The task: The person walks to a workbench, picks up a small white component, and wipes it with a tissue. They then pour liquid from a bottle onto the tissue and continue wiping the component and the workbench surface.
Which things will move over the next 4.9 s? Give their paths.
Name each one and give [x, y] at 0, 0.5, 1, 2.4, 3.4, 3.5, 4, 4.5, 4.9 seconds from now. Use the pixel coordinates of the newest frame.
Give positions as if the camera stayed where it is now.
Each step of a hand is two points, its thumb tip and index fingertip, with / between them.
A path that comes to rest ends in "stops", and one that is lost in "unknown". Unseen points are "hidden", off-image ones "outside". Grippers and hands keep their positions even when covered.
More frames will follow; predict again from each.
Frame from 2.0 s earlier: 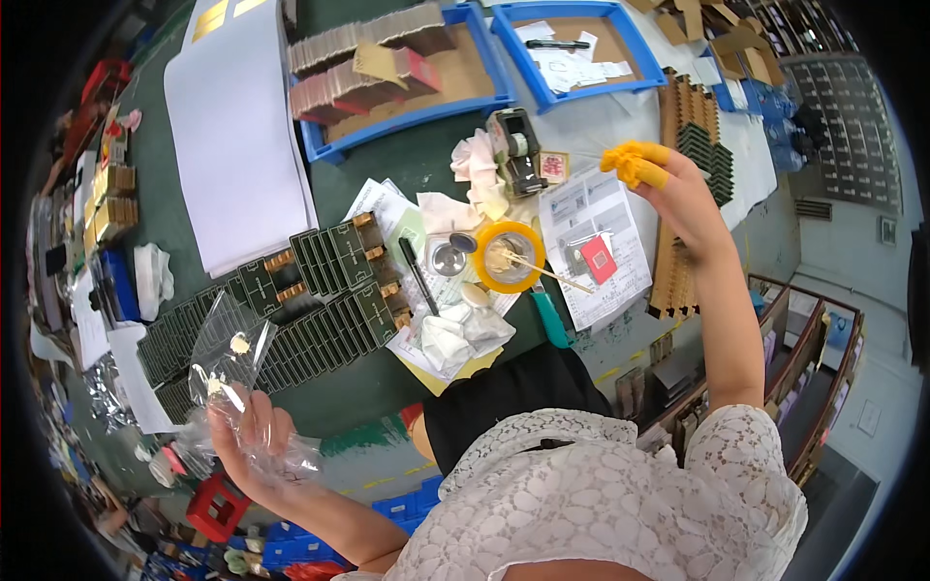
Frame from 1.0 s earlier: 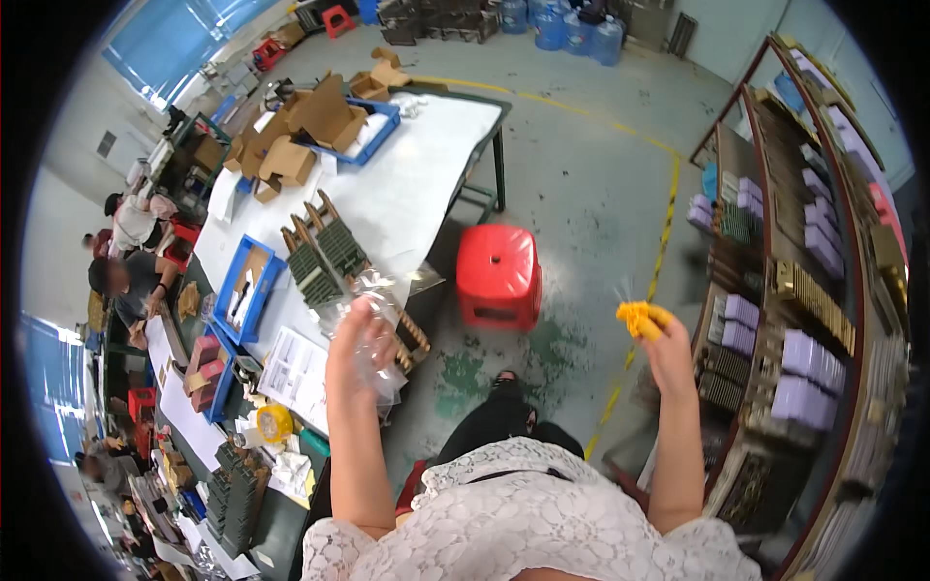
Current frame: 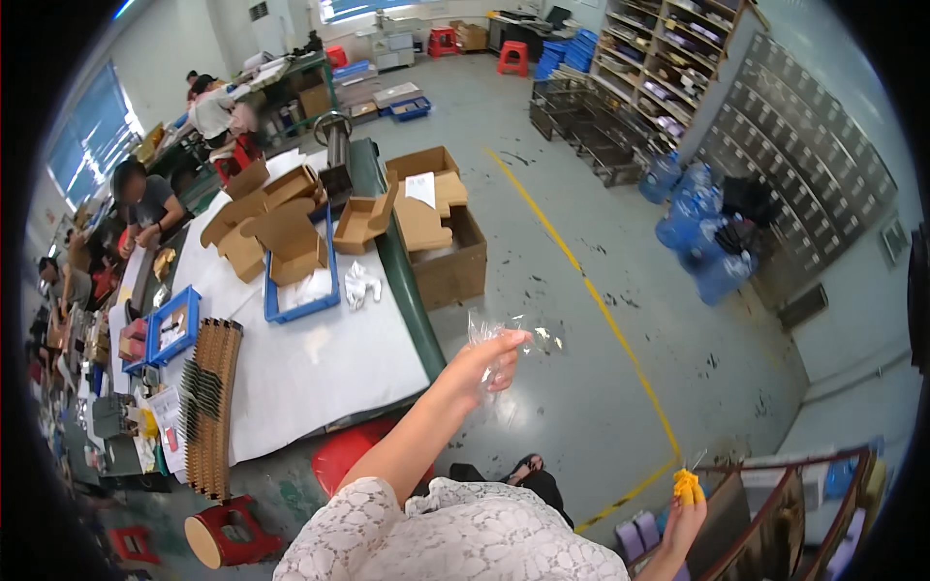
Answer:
crumpled clear plastic bags: [504, 353] [522, 177] [536, 101] [366, 77] [339, 164] [346, 171] [365, 188] [361, 197] [375, 221]
small clear bag with white component: [689, 462] [663, 215] hidden hidden [310, 200] hidden hidden hidden hidden
left hand: [518, 336]/[525, 339] [529, 170]/[528, 178] [537, 93]/[537, 101] [360, 75]/[362, 79] [336, 168]/[337, 171] [345, 174]/[347, 177] [363, 189]/[364, 194] [357, 200]/[358, 205] [371, 225]/[373, 232]
right hand: [682, 490]/[683, 479] [679, 236]/[675, 233] [642, 133]/[639, 131] [361, 68]/[358, 73] [306, 193]/[309, 199] [325, 207]/[326, 214] [354, 235]/[353, 243] [342, 222]/[349, 225] [327, 226]/[328, 231]

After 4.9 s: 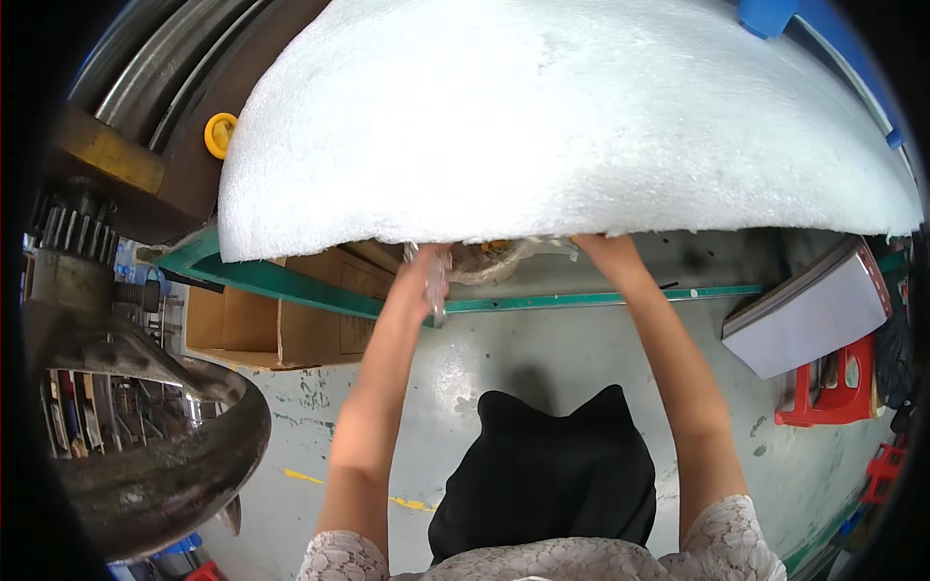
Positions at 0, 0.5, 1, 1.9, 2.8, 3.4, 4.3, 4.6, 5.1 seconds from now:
small clear bag with white component: hidden [606, 263] hidden hidden [74, 174] [145, 48] outside outside outside
left hand: [439, 238]/[448, 245] [424, 192]/[421, 191] [454, 426]/[448, 412] [238, 562]/[245, 564] [59, 185]/[68, 180] [143, 48]/[152, 43] outside outside outside
right hand: [571, 226]/[567, 215] [649, 273]/[638, 258] [652, 352]/[645, 331] unknown

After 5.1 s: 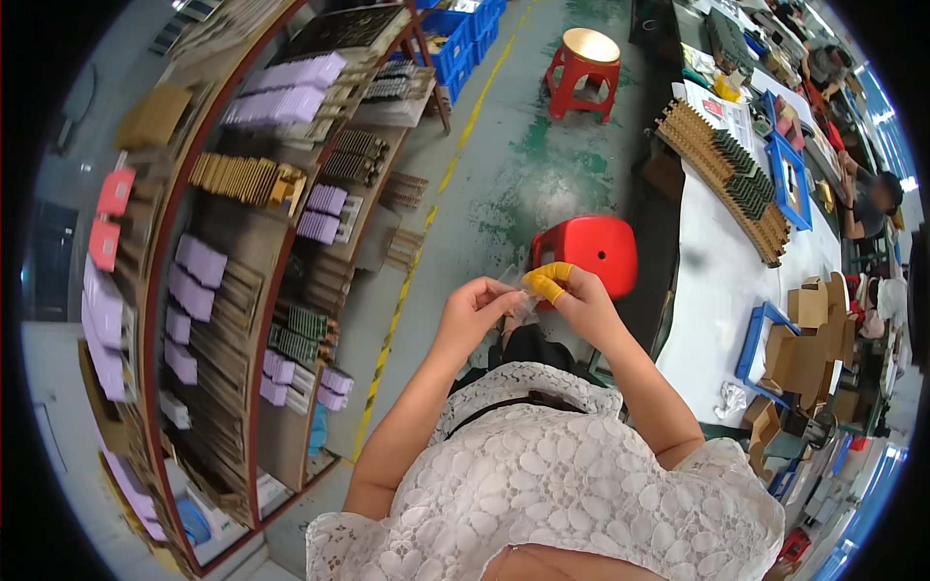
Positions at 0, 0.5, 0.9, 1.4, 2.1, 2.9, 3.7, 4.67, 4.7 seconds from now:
small clear bag with white component: [520, 295] [535, 157] [541, 68] [569, 32] [634, 11] [664, 12] [705, 34] [719, 39] [720, 38]
left hand: [516, 298]/[515, 297] [528, 144]/[526, 153] [538, 58]/[537, 67] [568, 25]/[569, 26] [633, 8]/[634, 7] [661, 9]/[665, 12] [703, 29]/[704, 30] [715, 34]/[717, 36] [717, 35]/[719, 37]
right hand: [545, 290]/[533, 282] [551, 153]/[547, 148] [549, 74]/[552, 73] [575, 39]/[578, 36] [640, 15]/[641, 15] [687, 20]/[697, 28] [748, 133]/[755, 140] [744, 120]/[759, 128] [750, 117]/[765, 124]

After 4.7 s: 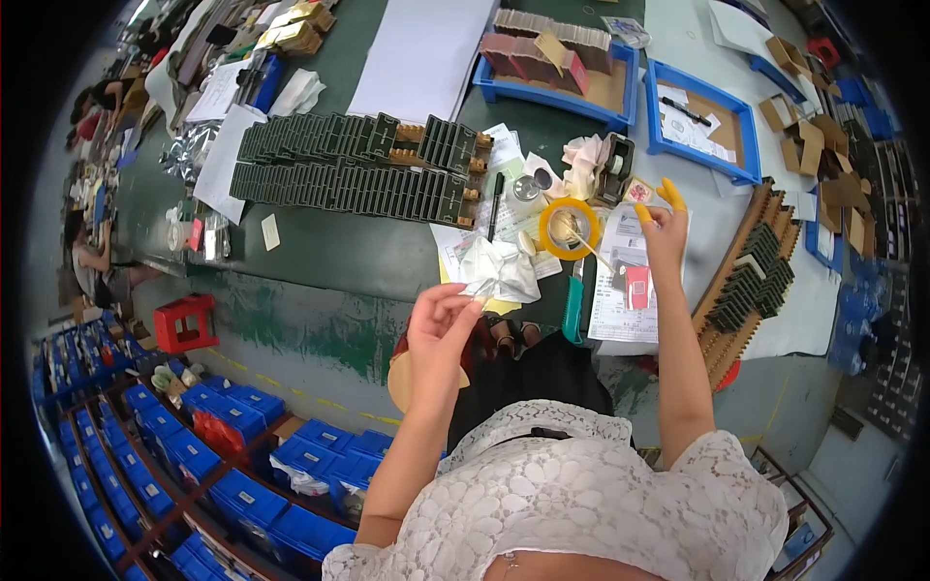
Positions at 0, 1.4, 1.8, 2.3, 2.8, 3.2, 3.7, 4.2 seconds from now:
small clear bag with white component: [481, 293] [521, 275] [527, 341] [442, 327] [436, 326] [428, 341] [501, 304] [522, 307]
white tissue: [514, 276] [514, 276] [514, 276] [514, 276] [492, 259] [485, 262] [580, 318] [641, 227]
left hand: [476, 305]/[463, 287] [537, 293]/[528, 277] [516, 325]/[524, 320] [438, 321]/[435, 318] [430, 326]/[427, 322] [424, 341]/[426, 338] [502, 293]/[497, 290] [522, 300]/[518, 295]
right hand: [641, 210]/[662, 181] [541, 281]/[598, 206] [553, 306]/[515, 241] [600, 282]/[578, 253] [490, 275]/[500, 265] [488, 270]/[493, 263] [615, 305]/[614, 292] [667, 244]/[670, 222]

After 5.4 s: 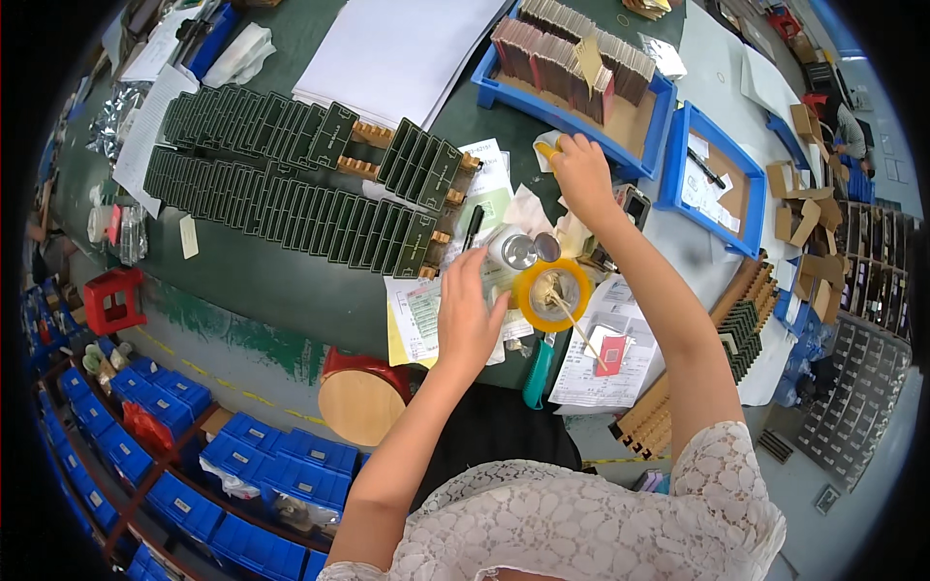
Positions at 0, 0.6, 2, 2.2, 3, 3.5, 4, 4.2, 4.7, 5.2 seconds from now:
white tissue: [548, 148] [593, 159] [593, 159] [593, 159] [593, 159] [593, 159] hidden hidden hidden hidden
pinkish-white wad of wiping tissues: [573, 229] [556, 190] [566, 176] [538, 201] [537, 204] [537, 201] [557, 209] [538, 278] [314, 331] [286, 321]
plastic dispenser bottle with metal cap: [511, 251] [509, 252] [515, 251] [512, 250] [510, 250] [516, 250] [507, 268] [433, 341] [263, 417] [222, 387]
left hand: [501, 294]/[485, 250] [514, 277]/[497, 235] [514, 276]/[500, 235] [513, 275]/[499, 235] [515, 275]/[498, 235] [517, 274]/[500, 235] [522, 288]/[496, 247] [456, 348]/[418, 318] [287, 420]/[254, 416] [244, 398]/[216, 387]
right hand: [562, 167]/[558, 162] [563, 191]/[551, 181] [566, 181]/[565, 171] [553, 210]/[543, 192] [557, 209]/[548, 194] [558, 221]/[546, 201] [601, 193]/[580, 170] [589, 244]/[571, 210] [381, 316]/[367, 297] [351, 330]/[340, 307]

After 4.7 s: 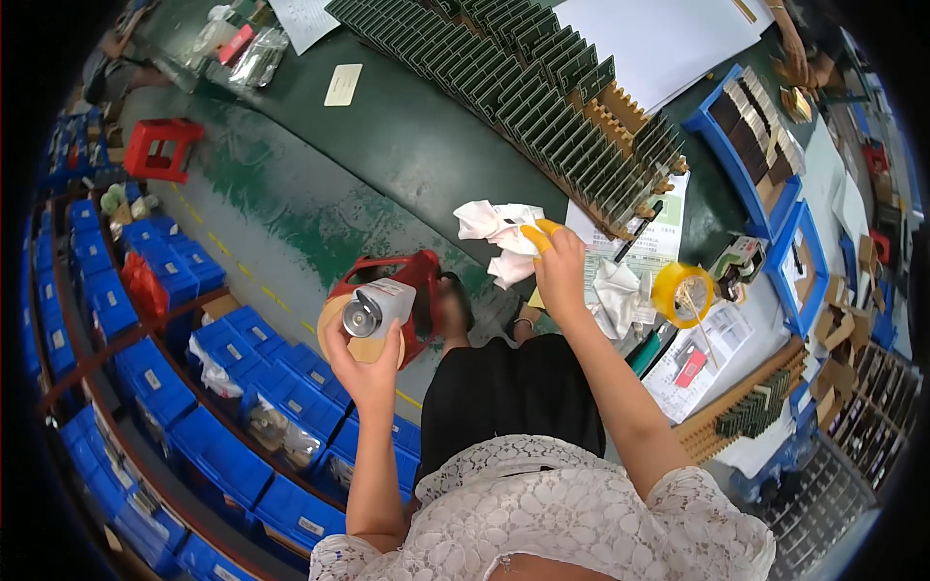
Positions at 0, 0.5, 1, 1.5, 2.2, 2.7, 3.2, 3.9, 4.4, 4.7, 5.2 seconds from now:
pinkish-white wad of wiping tissues: [501, 235] [464, 220] [472, 240] [516, 232] [454, 195] [420, 162] [486, 238] [534, 201] [489, 243] [491, 208] [496, 236]
plastic dispenser bottle with metal cap: [378, 308] [331, 258] [324, 251] [326, 253] [324, 242] [300, 243] [294, 229] [299, 221] [289, 233] [293, 232] [300, 236]
left hand: [395, 322]/[351, 305] [341, 279]/[307, 254] [331, 271]/[300, 245] [334, 272]/[302, 248] [331, 261]/[297, 237] [306, 261]/[273, 239] [297, 245]/[267, 225] [304, 239]/[272, 216] [296, 250]/[265, 229] [300, 248]/[267, 227] [308, 253]/[274, 230]
right hand: [536, 255]/[534, 232] [491, 257]/[493, 229] [498, 279]/[502, 260] [549, 253]/[561, 237] [473, 233]/[472, 208] [415, 179]/[415, 165] [512, 269]/[512, 244] [544, 242]/[548, 221] [516, 269]/[517, 244] [517, 252]/[515, 227] [521, 269]/[519, 246]

